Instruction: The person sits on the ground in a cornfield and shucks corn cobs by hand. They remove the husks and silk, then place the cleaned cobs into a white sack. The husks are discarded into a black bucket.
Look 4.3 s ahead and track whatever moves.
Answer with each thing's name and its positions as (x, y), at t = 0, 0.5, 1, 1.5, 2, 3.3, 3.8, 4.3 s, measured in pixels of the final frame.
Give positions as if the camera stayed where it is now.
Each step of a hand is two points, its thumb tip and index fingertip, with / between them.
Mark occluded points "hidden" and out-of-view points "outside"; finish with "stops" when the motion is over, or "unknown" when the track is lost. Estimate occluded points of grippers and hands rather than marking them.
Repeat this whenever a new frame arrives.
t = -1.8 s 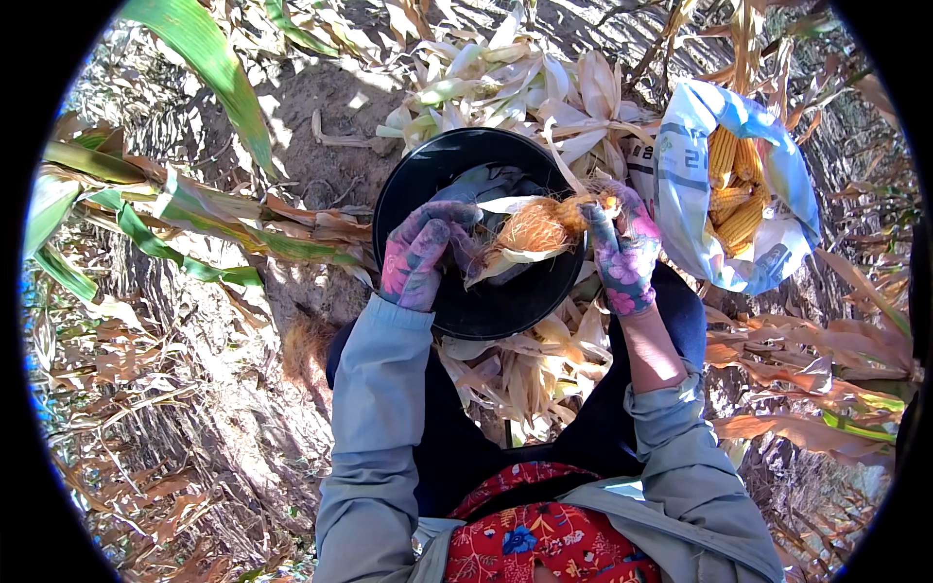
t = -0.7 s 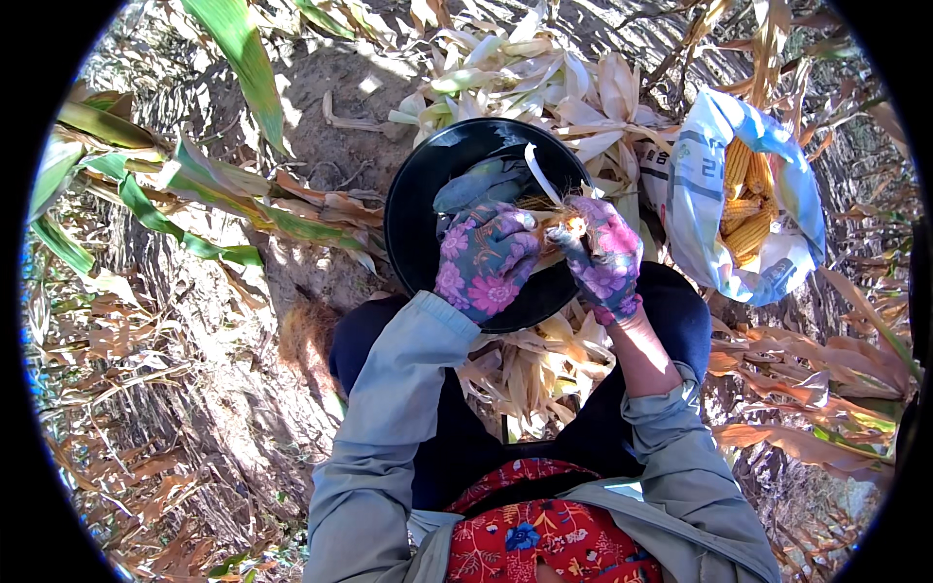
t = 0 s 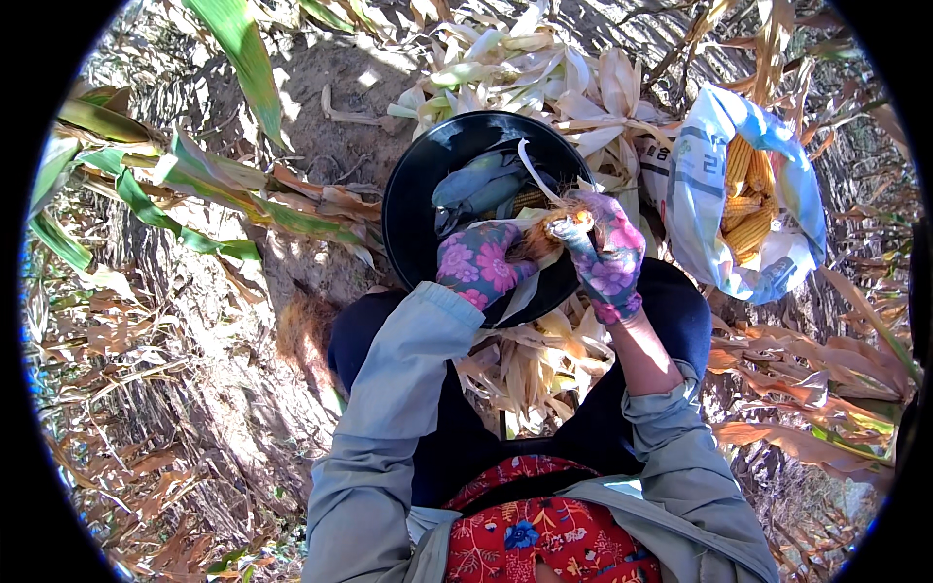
small corn cob with patchy kernels: (561, 227) (557, 231) (547, 235) (547, 232) (552, 228) (534, 242) (523, 238) (528, 232)
tuft of brown corn silk: (539, 238) (538, 241) (532, 234) (523, 232) (524, 226) hidden hidden hidden
pale corn husk: (525, 277) (523, 269) (519, 269) (512, 251) (495, 218) (508, 216) (488, 218) (488, 223)
left hand: (535, 266)/(519, 232) (536, 257)/(520, 237) (527, 259)/(517, 234) (505, 237)/(499, 224) (495, 230)/(482, 218) (507, 260)/(499, 235) (467, 233)/(464, 228) (474, 247)/(467, 231)
right hand: (564, 226)/(581, 199) (552, 234)/(570, 208) (542, 246)/(554, 216) (551, 237)/(569, 210) (561, 231)/(576, 209) (538, 246)/(546, 226) (538, 253)/(534, 234) (546, 253)/(546, 235)

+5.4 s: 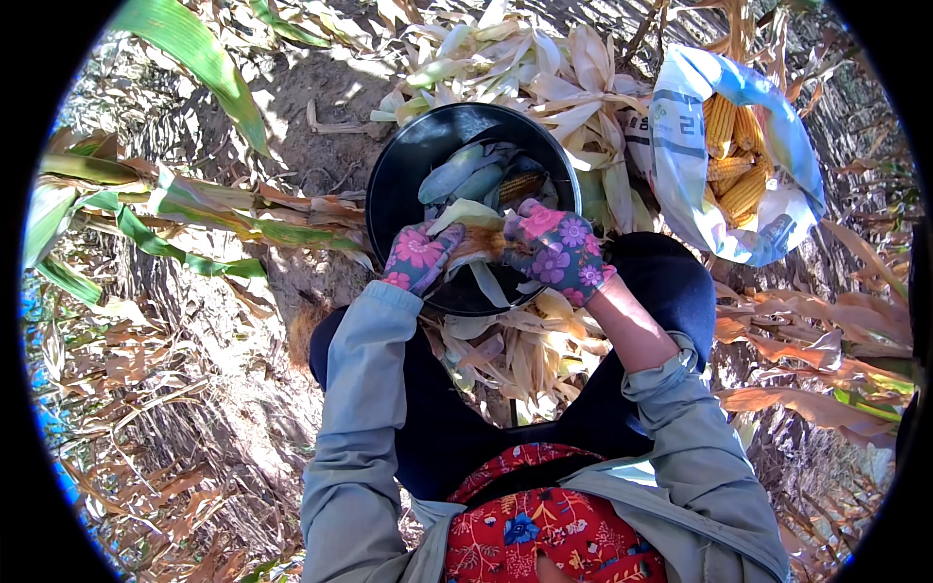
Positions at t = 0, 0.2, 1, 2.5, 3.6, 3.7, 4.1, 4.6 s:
small corn cob with patchy kernels: (496, 239) (495, 246) (501, 241) (491, 255) (500, 259) (501, 258) (501, 259) (497, 247)
tuft of brown corn silk: (475, 243) (478, 252) (489, 241) (483, 244) (495, 258) (495, 255) (497, 261) (475, 236)
pale corn husk: (466, 222) (471, 226) (481, 217) (473, 228) (480, 230) (479, 231) (486, 233) (483, 245)
left hand: (463, 230)/(459, 228) (468, 239)/(463, 230) (489, 260)/(476, 224) (479, 245)/(469, 228) (485, 263)/(474, 245) (480, 255)/(470, 239) (481, 250)/(473, 238) (467, 249)/(452, 231)
right hand: (516, 250)/(513, 231) (516, 258)/(509, 237) (521, 249)/(527, 235) (508, 279)/(506, 274) (522, 275)/(521, 265) (526, 273)/(524, 262) (525, 277)/(526, 265) (529, 265)/(526, 253)

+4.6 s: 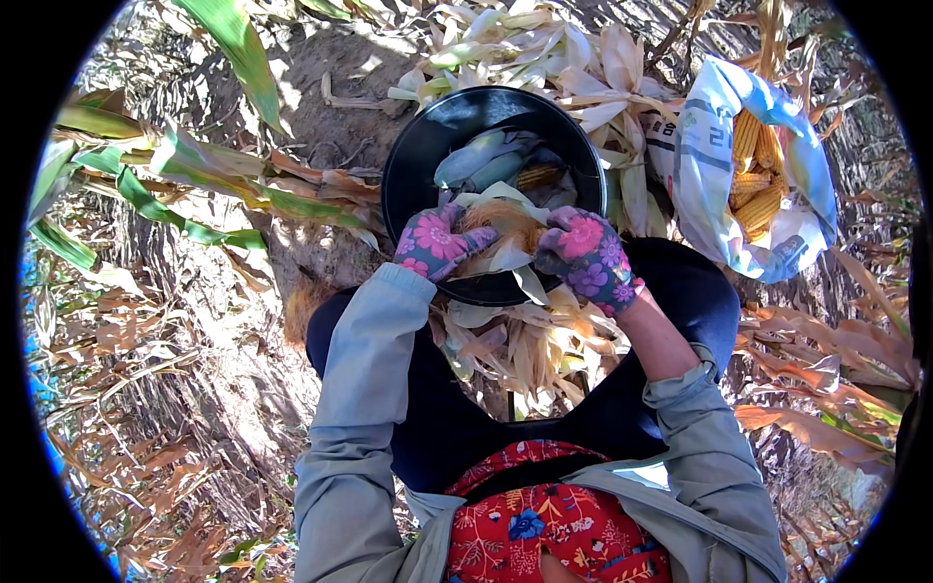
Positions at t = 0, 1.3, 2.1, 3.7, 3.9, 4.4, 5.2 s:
small corn cob with patchy kernels: (518, 236) (524, 248) (545, 243) (578, 275) (580, 322) (550, 332) (534, 331)
tuft of brown corn silk: (496, 223) (452, 207) (260, 287) hidden hidden hidden hidden
pale corn husk: (503, 233) (502, 239) (523, 235) (547, 260) (572, 291) (504, 295) (447, 297)
left hand: (485, 235)/(470, 215) (448, 201)/(447, 184) (252, 292)/(251, 295) (463, 342)/(425, 270) (561, 333)/(530, 277) (506, 300)/(497, 289) (436, 289)/(433, 273)
right hand: (549, 258)/(548, 245) (543, 265)/(545, 254) (558, 257)/(559, 243) (583, 280)/(591, 274) (584, 313)/(590, 307) (575, 329)/(579, 316) (546, 361)/(555, 319)

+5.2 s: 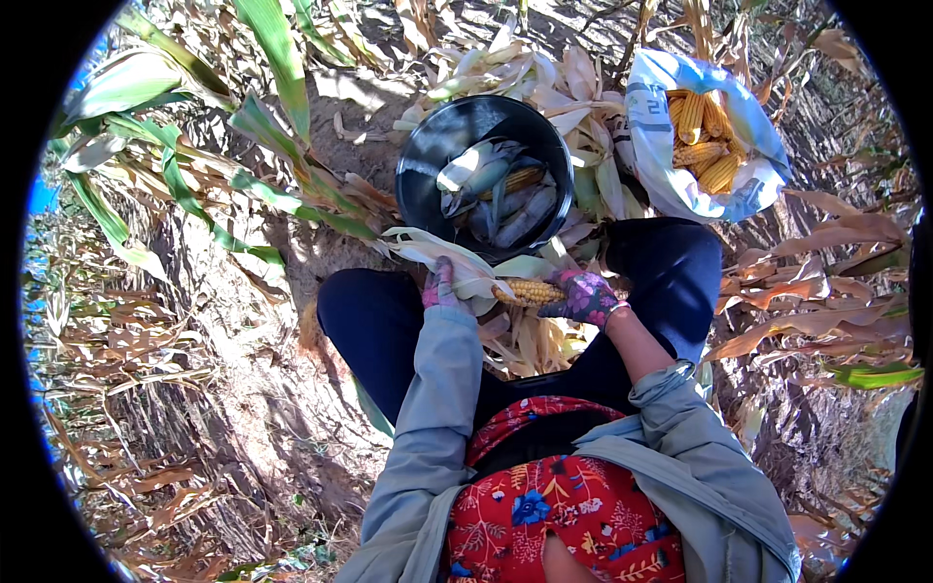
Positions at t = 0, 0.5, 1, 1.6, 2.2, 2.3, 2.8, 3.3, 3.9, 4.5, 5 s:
small corn cob with patchy kernels: (531, 291) (541, 294) (533, 303) (528, 307) (568, 232) (572, 229) (532, 258) (582, 219) (622, 208) (717, 172) (704, 142)
pale corn husk: (452, 262) (505, 237) (484, 223) (484, 252) (506, 261) (525, 289) (541, 306) stops
left hand: (442, 257)/(439, 251) (512, 278)/(481, 265) (490, 266)/(477, 267) (487, 261)/(491, 263) (509, 290)/(494, 285) (521, 313)/(500, 299) (553, 314)/(527, 256) (509, 278)/(519, 290) (525, 308)/(510, 297) (522, 300)/(517, 288) (508, 279)/(503, 272)
right hand: (544, 316)/(549, 283) (543, 314)/(551, 293) (540, 320)/(548, 295) (542, 327)/(543, 295) (588, 247)/(569, 254) (591, 243)/(571, 251) (550, 283)/(540, 276) (586, 236)/(574, 243) (639, 211)/(612, 215) (719, 161)/(731, 160) (509, 178)/(504, 167)

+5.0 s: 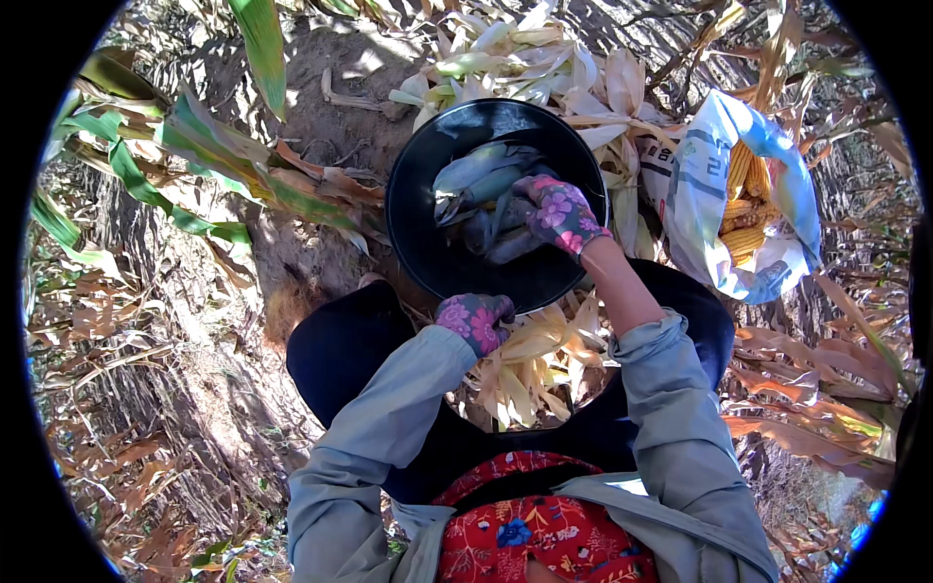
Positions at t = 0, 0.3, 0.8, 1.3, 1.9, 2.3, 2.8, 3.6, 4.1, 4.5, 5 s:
large yellow corn cob: (532, 195) (530, 195) (517, 212) (517, 212) (536, 232) (500, 240) (466, 221) (498, 223) (500, 241) (543, 232) (760, 221)
left hand: (507, 333)/(501, 321) (501, 322)/(495, 305) (508, 307)/(499, 285) (471, 242)/(467, 243) (500, 239)/(506, 246) (491, 229)/(488, 221) (460, 217)/(448, 207) (466, 210)/(482, 203) (500, 236)/(481, 214) (510, 243)/(503, 233) (507, 256)/(501, 253)
right hand: (526, 209)/(521, 192) (530, 194)/(533, 167) (519, 212)/(528, 195) (537, 216)/(535, 214) (562, 277)/(574, 224) (551, 285)/(550, 245) (561, 313)/(561, 293) (559, 333)/(562, 321) (568, 293)/(582, 266) (549, 287)/(577, 233) (765, 223)/(758, 226)

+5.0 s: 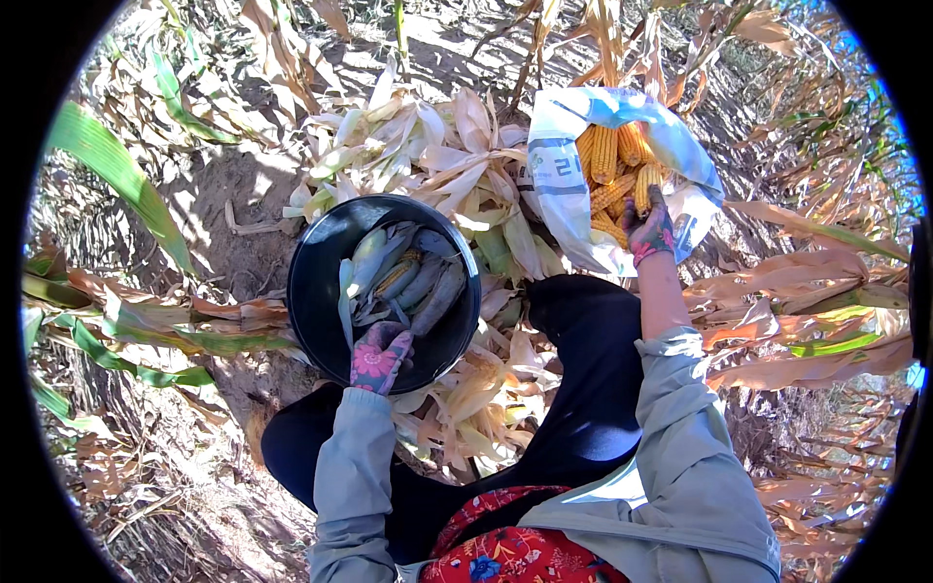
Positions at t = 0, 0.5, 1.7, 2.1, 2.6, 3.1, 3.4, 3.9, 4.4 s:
left hand: (407, 332)/(405, 330) (443, 370)/(426, 349) (438, 398)/(425, 373) (438, 398)/(424, 376) (432, 394)/(417, 373) (430, 398)/(415, 378) (434, 402)/(414, 379) (416, 393)/(404, 373) (404, 387)/(387, 364)
right hand: (652, 188)/(649, 195) (571, 191)/(569, 179) (400, 285)/(395, 269) (381, 332)/(374, 317) (395, 306)/(384, 296) (399, 311)/(407, 302) (387, 315)/(391, 309) (382, 303)/(381, 300) (378, 297)/(392, 301)

